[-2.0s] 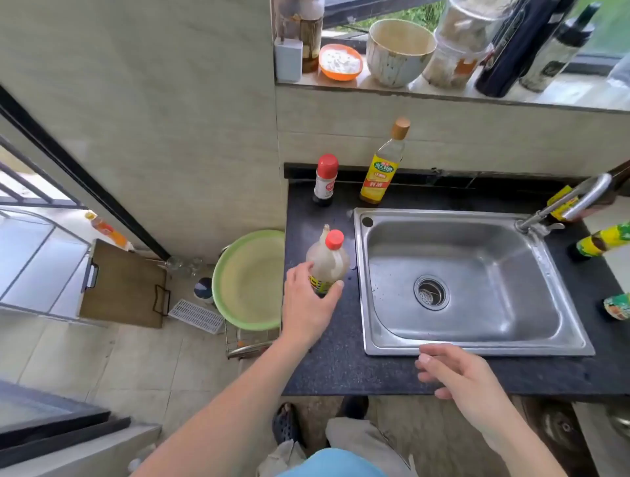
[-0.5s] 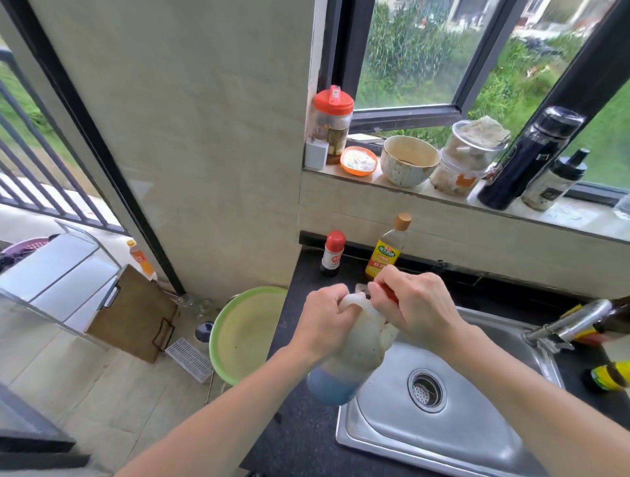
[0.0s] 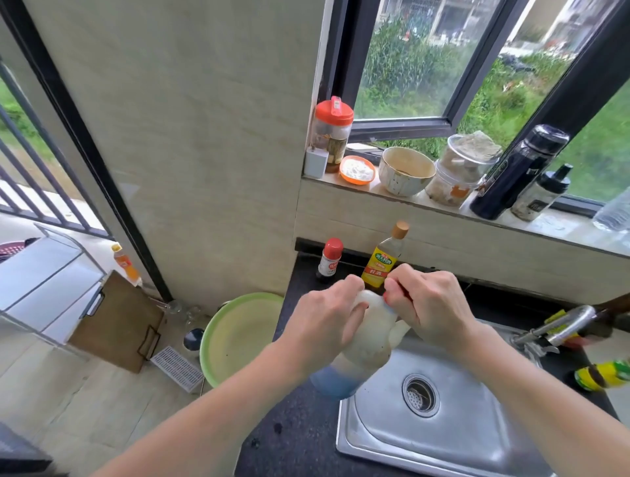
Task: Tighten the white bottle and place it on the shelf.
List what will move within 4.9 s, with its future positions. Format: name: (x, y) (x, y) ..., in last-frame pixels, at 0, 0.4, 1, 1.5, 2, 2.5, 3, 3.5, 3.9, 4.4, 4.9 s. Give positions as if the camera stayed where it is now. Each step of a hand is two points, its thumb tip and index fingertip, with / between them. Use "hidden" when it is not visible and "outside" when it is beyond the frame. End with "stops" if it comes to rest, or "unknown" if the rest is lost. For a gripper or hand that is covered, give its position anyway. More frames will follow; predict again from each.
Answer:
white plastic jug bottle with handle and spout: (360, 344) (367, 346) (354, 361) (353, 358) (345, 354) (343, 357) (333, 357) (373, 433) outside hidden hidden
left hand: (362, 301)/(355, 296) (376, 287)/(359, 307) (374, 297)/(353, 316) (374, 304)/(349, 315) (360, 304)/(336, 315) (357, 308)/(335, 320) (350, 308)/(333, 321) (402, 389)/(377, 392) outside unknown
right hand: (391, 273)/(397, 288) (392, 265)/(403, 280) (384, 283)/(403, 304) (384, 290)/(401, 311) (365, 295)/(387, 312) (367, 288)/(379, 303) (363, 285)/(374, 304) (420, 372)/(428, 398) outside unknown

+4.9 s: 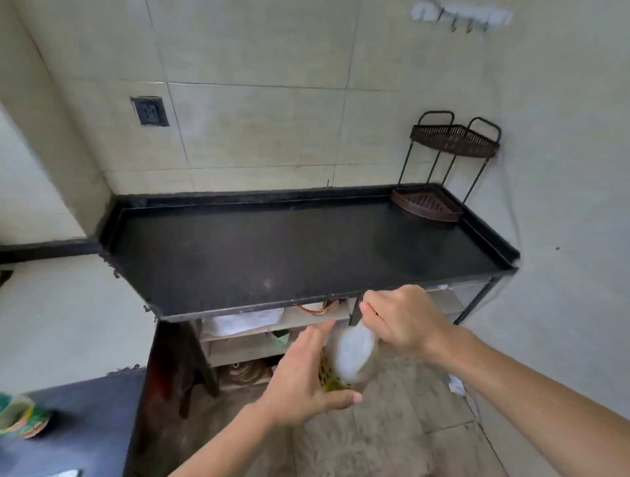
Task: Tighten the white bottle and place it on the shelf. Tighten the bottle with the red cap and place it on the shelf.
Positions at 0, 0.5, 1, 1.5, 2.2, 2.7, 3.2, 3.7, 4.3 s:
white plastic jug bottle with handle and spout: (348, 358) (422, 246) (475, 193) (455, 166) (441, 164) (438, 168) stops
left hand: (365, 394)/(340, 320) (424, 306)/(388, 265) (431, 248)/(427, 246) (408, 230)/(410, 230) (414, 225)/(414, 225) (433, 233)/(432, 233) (431, 245)/(432, 242) (430, 244)/(429, 244) (406, 227)/(408, 225)
right hand: (366, 298)/(384, 316) (418, 252)/(426, 254) (470, 205)/(463, 203) (465, 178)/(463, 184) (447, 167)/(446, 171) (434, 174)/(439, 178) (429, 189)/(440, 186) (435, 196)/(435, 200) (444, 210)/(440, 213)

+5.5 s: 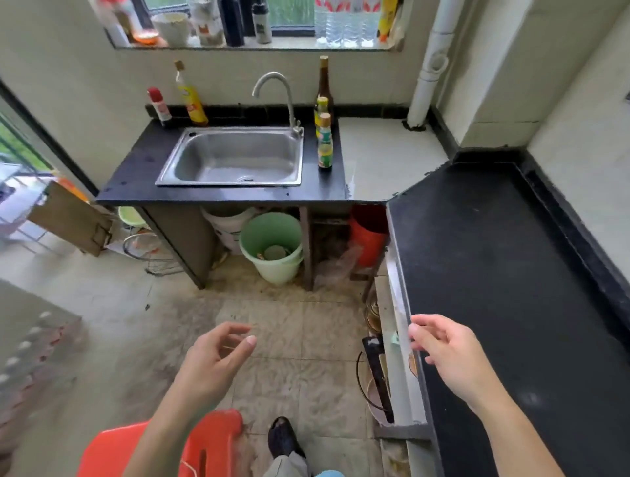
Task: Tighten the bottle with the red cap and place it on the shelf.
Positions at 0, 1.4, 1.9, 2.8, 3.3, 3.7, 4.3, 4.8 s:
small dark bottle with large red cap: (159, 107) (159, 107) (159, 107) (157, 105) (133, 84) (125, 68) (120, 80) (108, 70)
left hand: (255, 336)/(257, 330) (69, 166)/(69, 163) (69, 123)/(73, 124) (90, 122)/(92, 120) (104, 93)/(108, 94) (117, 80)/(112, 69) (113, 87)/(110, 86) (104, 74)/(105, 74)
right hand: (411, 325)/(408, 316) (142, 135)/(144, 136) (131, 120)/(133, 119) (144, 99)/(156, 93) (120, 74)/(129, 70) (105, 51)/(114, 45) (104, 56)/(108, 59) (90, 40)/(95, 46)

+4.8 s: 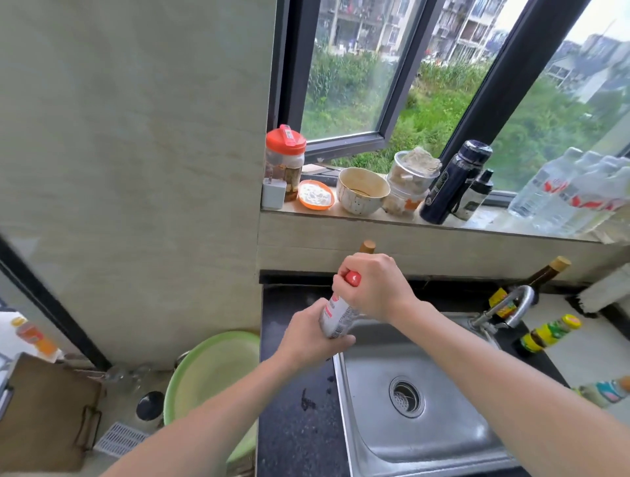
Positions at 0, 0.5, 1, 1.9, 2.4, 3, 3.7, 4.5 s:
small dark bottle with large red cap: (338, 313) (346, 323) (345, 314) (353, 332) (356, 325) (352, 323) (341, 331) outside
left hand: (351, 337)/(335, 324) (351, 354)/(347, 338) (352, 345)/(346, 330) (355, 367)/(355, 350) (361, 356)/(358, 340) (352, 351)/(342, 333) (344, 346)/(333, 329) outside
right hand: (337, 275)/(342, 284) (332, 283)/(342, 288) (341, 271)/(348, 278) (354, 295)/(361, 303) (357, 293)/(358, 283) (354, 281)/(360, 283) (355, 291)/(363, 307) outside

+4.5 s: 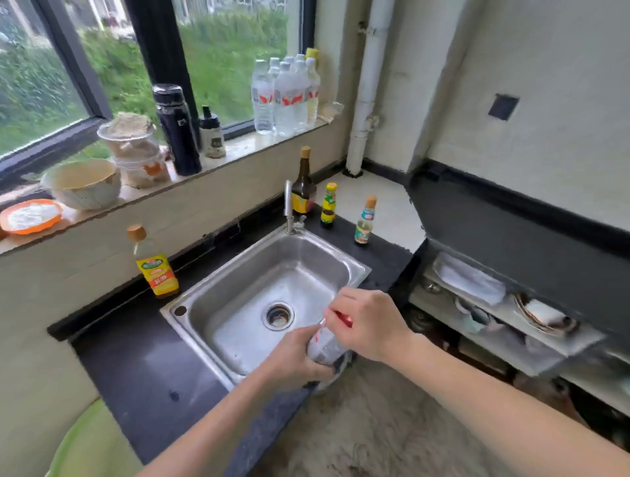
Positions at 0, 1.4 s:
small dark bottle with large red cap: (328, 343) outside
left hand: (328, 372)/(330, 352) (605, 335)/(605, 336)
right hand: (327, 306)/(341, 321) outside

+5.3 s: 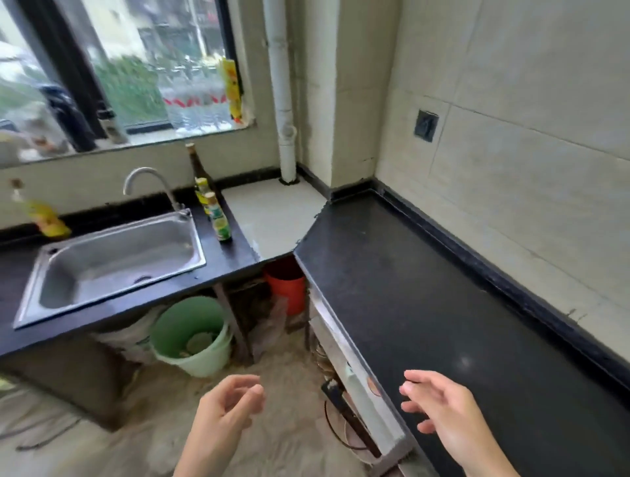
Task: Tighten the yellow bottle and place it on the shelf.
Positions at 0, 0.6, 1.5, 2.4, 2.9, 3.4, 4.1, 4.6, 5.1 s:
yellow-label bottle with tan cap: (41, 213) (41, 213) (41, 213) (41, 213) (41, 213) (39, 214) outside outside outside
left hand: (258, 392)/(263, 389) (98, 405)/(96, 402) outside outside outside outside outside outside outside
right hand: (406, 388)/(402, 379) (204, 300)/(200, 296) (4, 282)/outside outside outside/(15, 198) (11, 211)/(31, 199) outside outside outside

